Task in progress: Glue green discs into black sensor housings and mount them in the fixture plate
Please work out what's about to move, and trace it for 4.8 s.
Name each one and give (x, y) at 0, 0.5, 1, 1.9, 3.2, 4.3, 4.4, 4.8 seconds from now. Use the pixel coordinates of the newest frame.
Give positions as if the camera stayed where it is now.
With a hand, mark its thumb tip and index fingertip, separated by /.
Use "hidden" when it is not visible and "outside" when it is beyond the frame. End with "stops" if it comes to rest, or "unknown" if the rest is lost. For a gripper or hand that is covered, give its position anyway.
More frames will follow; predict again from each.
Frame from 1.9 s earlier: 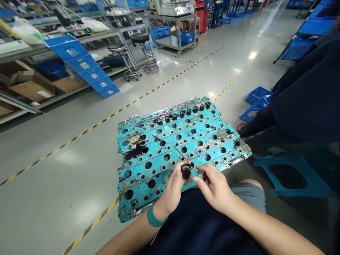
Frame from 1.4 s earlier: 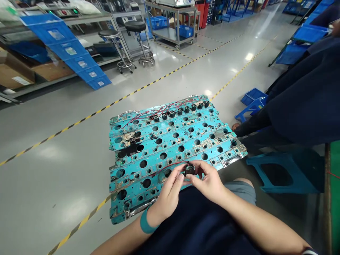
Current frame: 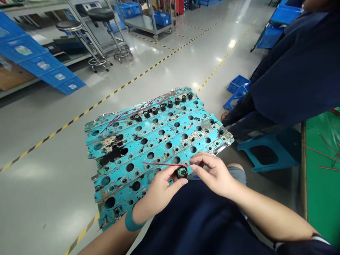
black sensor housing with red wire: (182, 173) (187, 184) (193, 188) (191, 187) (195, 187) (192, 183) (189, 179) (175, 169)
left hand: (186, 178)/(186, 167) (192, 191)/(190, 190) (194, 196)/(194, 196) (195, 197)/(197, 191) (198, 196)/(197, 186) (196, 190)/(195, 179) (194, 186)/(191, 178) (175, 182)/(169, 169)
right hand: (193, 167)/(190, 165) (188, 178)/(188, 179) (198, 181)/(199, 187) (229, 158)/(228, 165) (208, 182)/(206, 184) (210, 178)/(203, 178) (202, 182)/(200, 174) (176, 172)/(176, 166)

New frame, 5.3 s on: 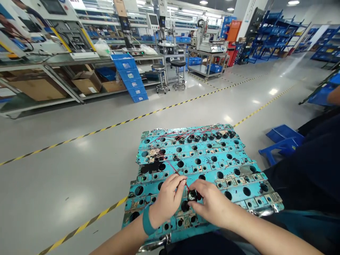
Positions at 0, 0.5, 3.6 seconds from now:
black sensor housing with red wire: (193, 196) (176, 140) hidden
left hand: (183, 182)/(188, 181) (157, 137)/(159, 139) (244, 249)/outside
right hand: (193, 202)/(188, 191) (174, 144)/(176, 140) outside

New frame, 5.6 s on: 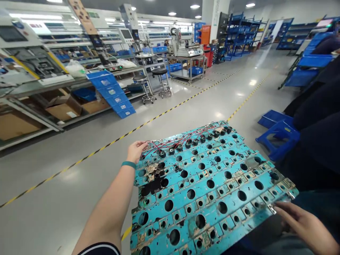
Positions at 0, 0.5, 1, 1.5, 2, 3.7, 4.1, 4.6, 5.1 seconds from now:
left hand: (146, 142)/(146, 143) (146, 148)/(145, 150) (142, 144)/(141, 147) (153, 151)/(151, 154) (152, 155)/(153, 159) (142, 149)/(140, 150) (148, 159)/(146, 160) (148, 161)/(146, 163) (155, 169)/(153, 175)

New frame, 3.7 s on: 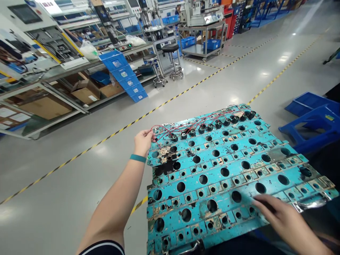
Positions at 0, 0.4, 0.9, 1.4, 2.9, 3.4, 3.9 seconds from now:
left hand: (154, 131)/(152, 132) (160, 141)/(159, 142) (161, 143)/(158, 145) (167, 152)/(166, 157) (170, 159)/(170, 167) (172, 160)/(170, 169) (170, 159)/(171, 165)
right hand: (241, 196)/(239, 196) (169, 157)/(169, 159) (171, 161)/(173, 162) (169, 163)/(168, 163) (175, 167)/(176, 169) (174, 172)/(175, 172) (171, 176)/(176, 179)

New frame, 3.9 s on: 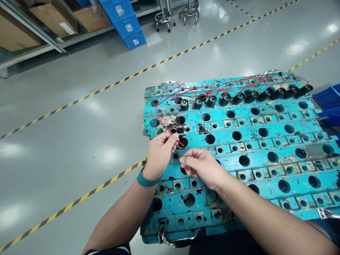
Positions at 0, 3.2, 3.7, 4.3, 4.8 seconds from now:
black sensor housing with red wire: hidden hidden (315, 231) (172, 104) (173, 104)

